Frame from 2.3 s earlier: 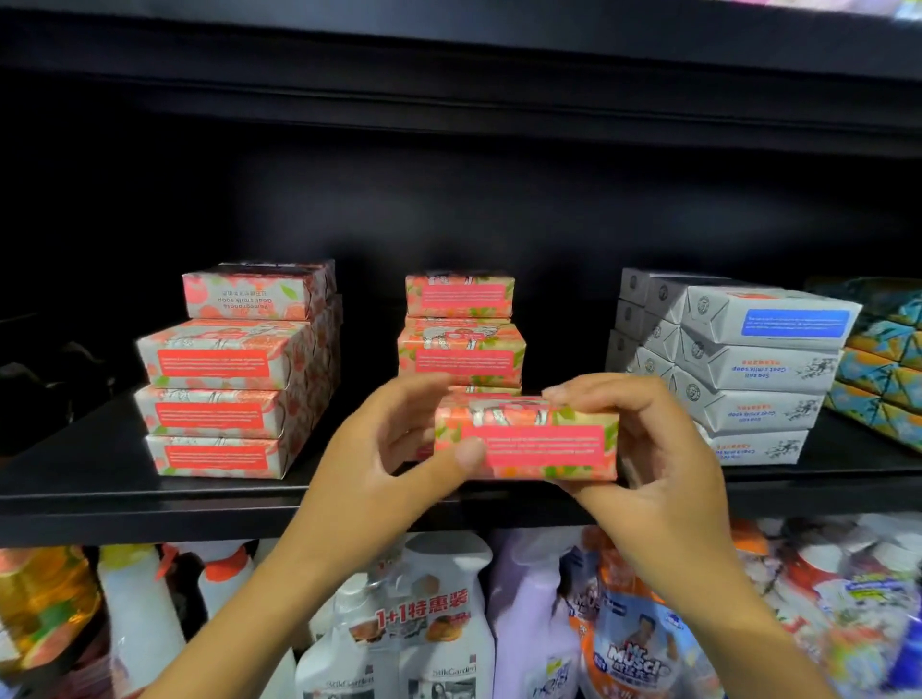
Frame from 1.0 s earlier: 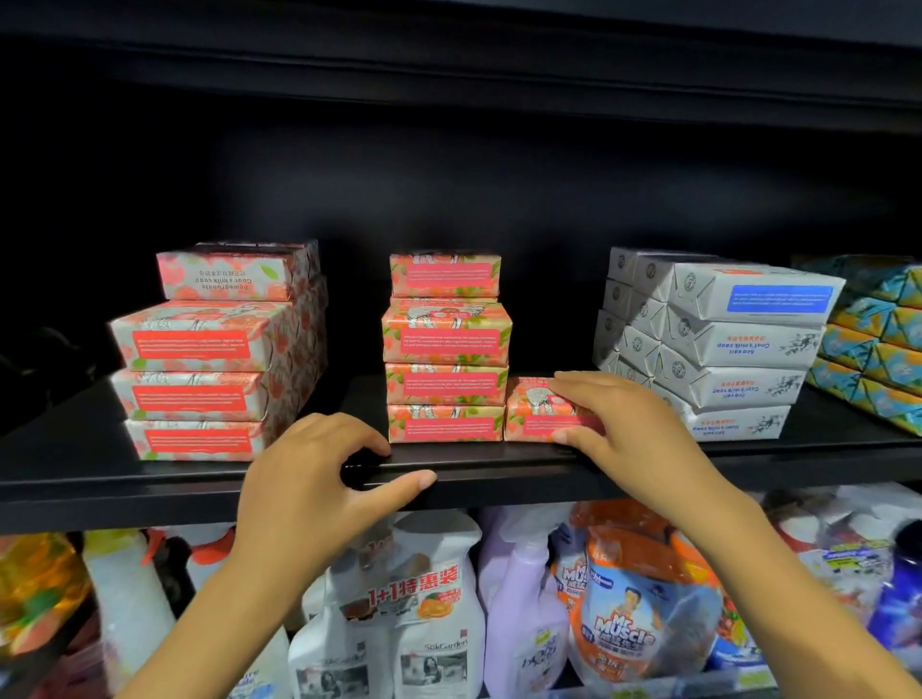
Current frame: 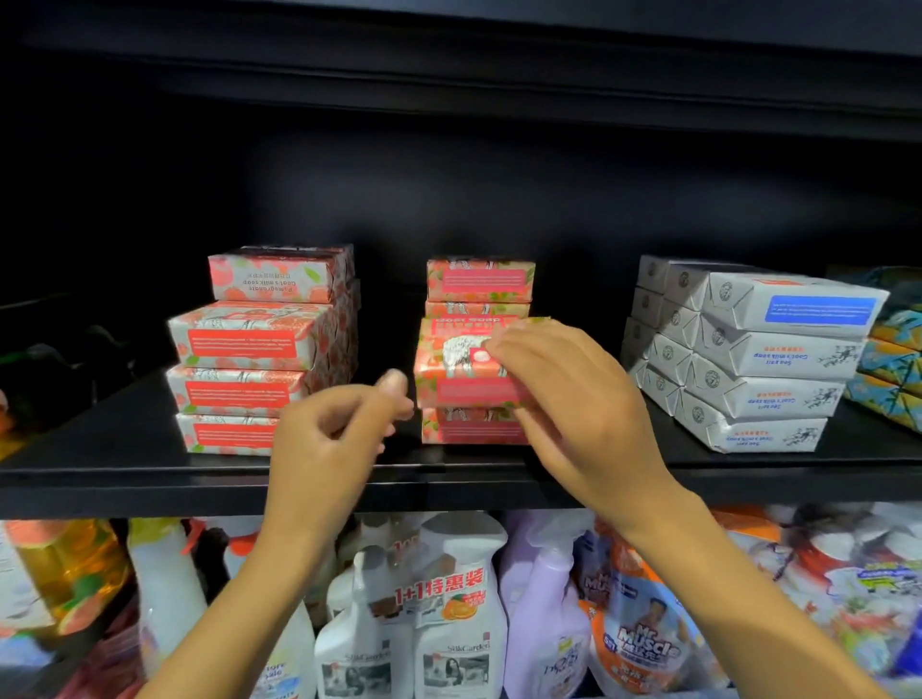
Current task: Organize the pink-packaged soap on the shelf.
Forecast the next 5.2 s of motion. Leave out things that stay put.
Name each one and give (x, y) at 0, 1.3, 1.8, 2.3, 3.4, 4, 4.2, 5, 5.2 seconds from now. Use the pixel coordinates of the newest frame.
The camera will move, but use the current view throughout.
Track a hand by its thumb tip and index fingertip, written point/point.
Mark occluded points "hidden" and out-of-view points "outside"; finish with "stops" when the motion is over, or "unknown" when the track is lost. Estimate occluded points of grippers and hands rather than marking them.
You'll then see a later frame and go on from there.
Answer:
pink floral goat soap bar: (475, 363) (516, 395) (550, 398) (554, 406) (590, 366) (610, 372) stops
pink floral goat soap bar: (481, 388) (481, 388) (481, 388) (481, 388) (481, 388) (471, 389) (471, 399) (526, 396) (523, 405)
left hand: (399, 378)/(424, 410) (505, 463)/(481, 351) (513, 459)/(484, 345) (538, 469)/(513, 352) (457, 469)/(420, 465) (437, 423)/(418, 442) (431, 375)/(452, 410) (492, 439)/(481, 357) (493, 463)/(480, 361)
right hand: (517, 381)/(498, 342) (518, 471)/(545, 303) (547, 426)/(555, 364) (536, 447)/(544, 349) (576, 386)/(573, 332) (497, 419)/(490, 366) (497, 400)/(492, 366) (571, 413)/(555, 361) (550, 436)/(544, 369)

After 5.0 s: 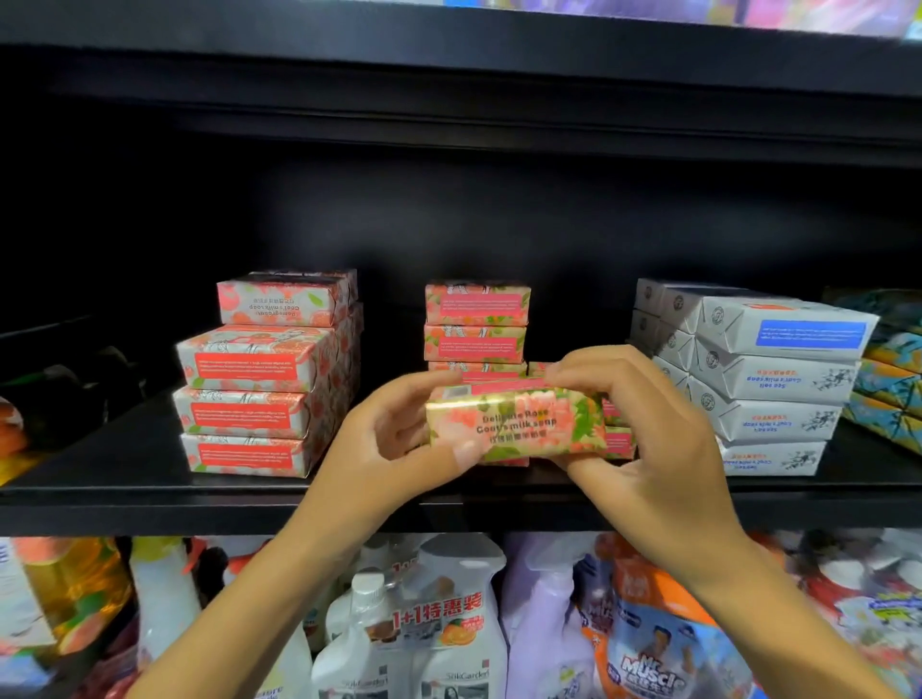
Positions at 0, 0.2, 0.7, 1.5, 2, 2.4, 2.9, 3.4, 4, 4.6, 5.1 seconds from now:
pink floral goat soap bar: (514, 419) (512, 430) (518, 444) (535, 443) (610, 341) (592, 355) stops
pink floral goat soap bar: (475, 438) (475, 438) (475, 438) (475, 438) (475, 438) (475, 438) (475, 438) (483, 455) (480, 444) (522, 428) (522, 443)
left hand: (480, 462)/(473, 380) (481, 486)/(472, 385) (506, 475)/(483, 374) (518, 506)/(498, 391) (458, 471)/(431, 431) (452, 480)/(419, 477) (448, 481)/(418, 479) (453, 494)/(416, 481) (467, 459)/(460, 439) (500, 454)/(475, 389) (523, 502)/(491, 391)
right hand: (561, 436)/(544, 385) (542, 459)/(534, 392) (520, 472)/(519, 383) (528, 495)/(528, 384) (597, 385)/(619, 294) (582, 376)/(578, 319) (551, 433)/(549, 385) (480, 475)/(490, 428) (472, 469)/(489, 388) (544, 455)/(540, 394) (528, 490)/(542, 350)

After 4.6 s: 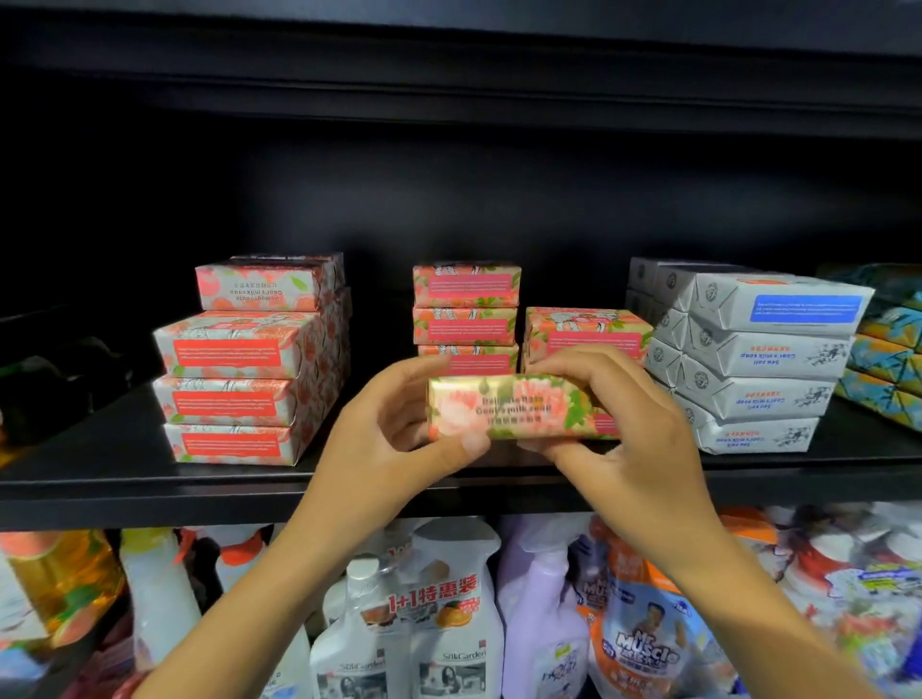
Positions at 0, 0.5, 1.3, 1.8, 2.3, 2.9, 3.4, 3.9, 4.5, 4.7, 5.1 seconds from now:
pink floral goat soap bar: (511, 408) (511, 424) (512, 421) (593, 321) (589, 296) (578, 293) stops
pink floral goat soap bar: (467, 284) (467, 284) (467, 284) (467, 284) (467, 284) (451, 284) (446, 290) (434, 372) (477, 373) (477, 387) (488, 408)
left hand: (490, 436)/(465, 371) (515, 485)/(481, 373) (500, 481)/(476, 379) (483, 474)/(463, 417) (481, 483)/(464, 463) (470, 487)/(435, 453) (453, 482)/(435, 451) (374, 334)/(428, 385) (440, 381)/(441, 340) (437, 382)/(440, 320) (482, 465)/(456, 373)
right hand: (536, 437)/(531, 374) (520, 472)/(533, 330) (517, 469)/(519, 368) (574, 363)/(607, 272) (579, 303)/(574, 263) (457, 323)/(464, 269) (442, 302)/(437, 278) (433, 377)/(438, 351) (487, 408)/(517, 295) (511, 411)/(529, 349) (486, 470)/(515, 327)

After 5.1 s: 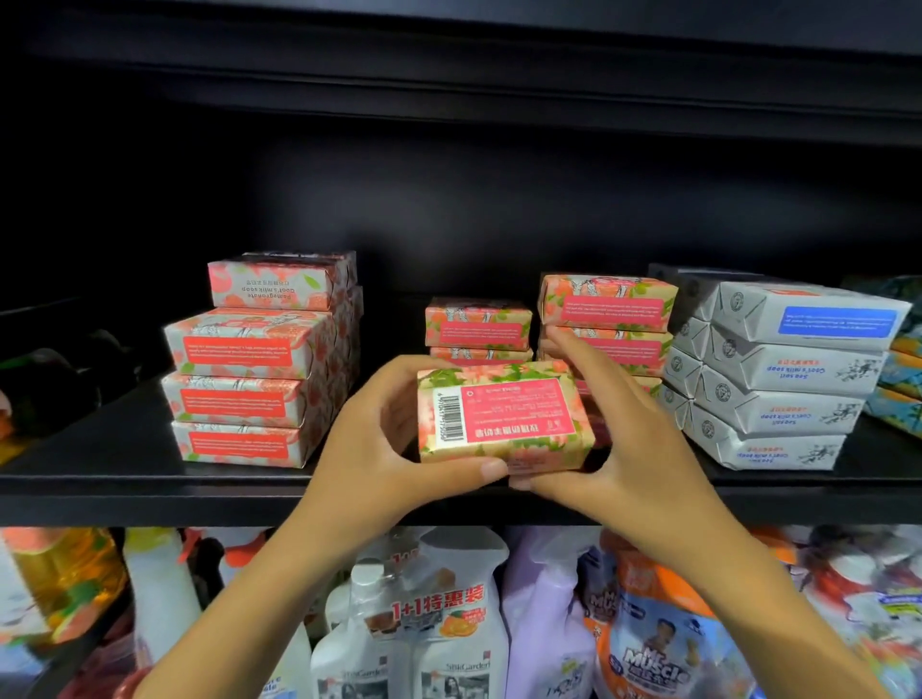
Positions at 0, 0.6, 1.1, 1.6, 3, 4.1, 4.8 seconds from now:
pink floral goat soap bar: (504, 417) (526, 420) (524, 434) (594, 455) (628, 437) stops
pink floral goat soap bar: (478, 324) (478, 324) (478, 324) (478, 324) (478, 324) (493, 406) (528, 418)
left hand: (498, 477)/(472, 380) (503, 447)/(472, 365) (518, 493)/(494, 380) (489, 492)/(468, 463) (491, 491)/(468, 467) (481, 408)/(449, 408) (495, 455)/(498, 393)
right hand: (501, 481)/(534, 333) (542, 438)/(552, 383) (512, 491)/(522, 381) (572, 507)/(576, 421) (488, 374)/(497, 301) (527, 424)/(534, 365) (590, 431)/(571, 377)

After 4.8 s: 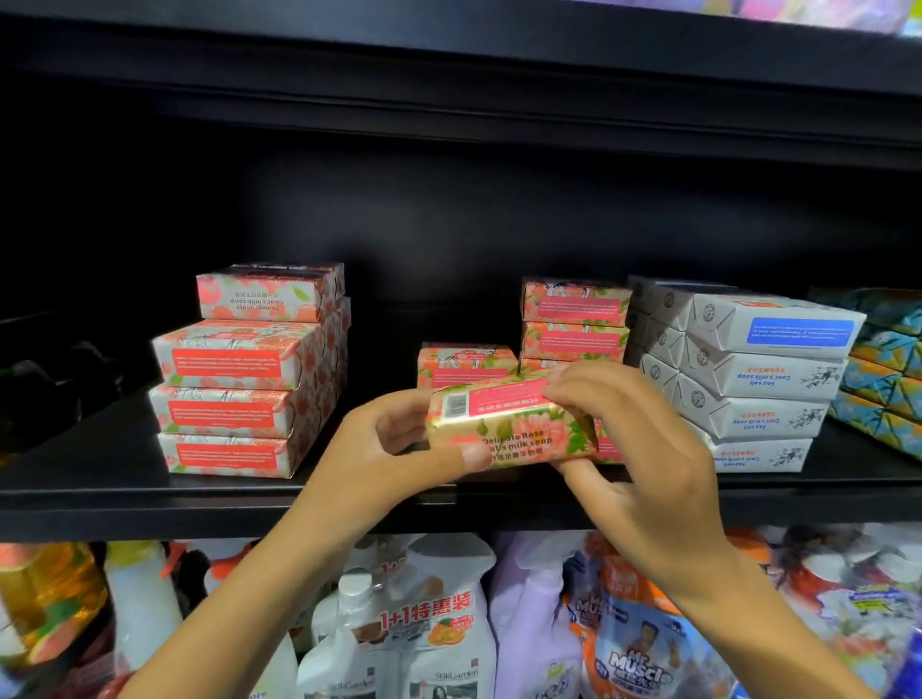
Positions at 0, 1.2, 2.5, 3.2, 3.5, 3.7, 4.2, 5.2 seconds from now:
pink floral goat soap bar: (511, 425) (503, 436) (574, 393) (600, 394) stops
pink floral goat soap bar: (467, 365) (467, 365) (467, 365) (454, 369) (449, 374) (453, 383) (470, 401) (522, 423)
left hand: (480, 462)/(484, 402) (491, 503)/(464, 396) (461, 487)/(456, 470) (465, 490)/(456, 468) (467, 487)/(455, 462) (413, 391)/(430, 421) (455, 407)/(448, 403) (511, 483)/(481, 367)
right hand: (571, 438)/(553, 386) (509, 489)/(525, 395) (577, 403)/(575, 373) (472, 400)/(467, 346) (468, 400)/(465, 360) (486, 405)/(482, 361) (510, 415)/(525, 365) (533, 451)/(544, 346)

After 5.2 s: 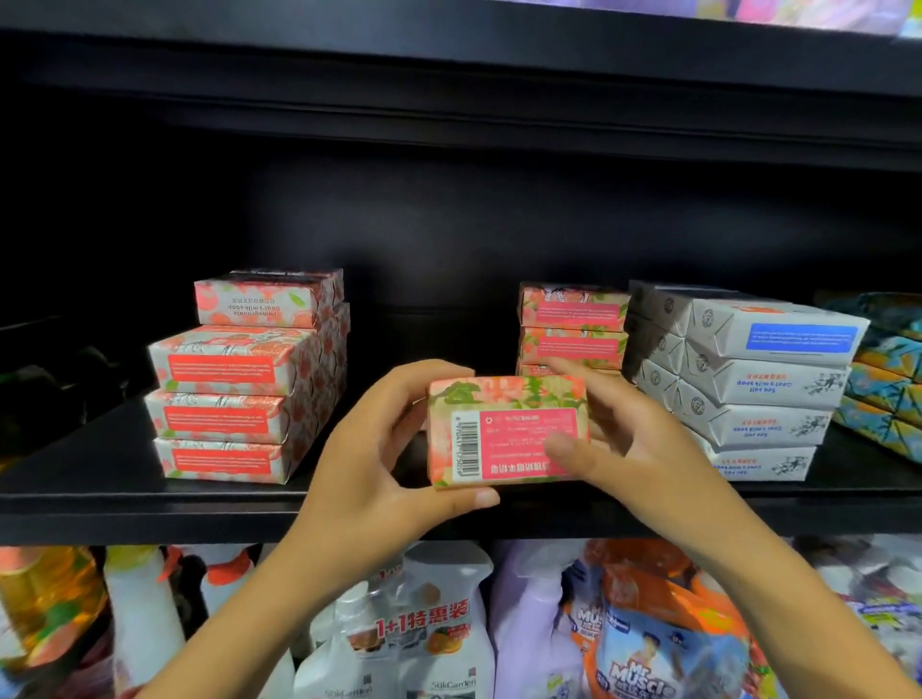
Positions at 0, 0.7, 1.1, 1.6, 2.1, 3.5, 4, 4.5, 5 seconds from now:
pink floral goat soap bar: (509, 431) (505, 455) (508, 447) (579, 364) (582, 362) stops
pink floral goat soap bar: (442, 416) (442, 416) (442, 416) (442, 416) (442, 416) (425, 438) (470, 432) (495, 437) (525, 435)
left hand: (501, 491)/(472, 373) (488, 520)/(458, 416) (496, 504)/(463, 386) (468, 500)/(456, 475) (464, 501)/(455, 474) (413, 513)/(402, 492) (410, 423)/(430, 427) (483, 457)/(468, 397) (512, 501)/(494, 409)
right hand: (523, 459)/(537, 352) (548, 473)/(537, 419) (514, 500)/(527, 385) (578, 400)/(601, 317) (596, 386)/(607, 337) (409, 458)/(434, 407) (466, 470)/(496, 372) (504, 471)/(524, 361) (564, 459)/(559, 407)

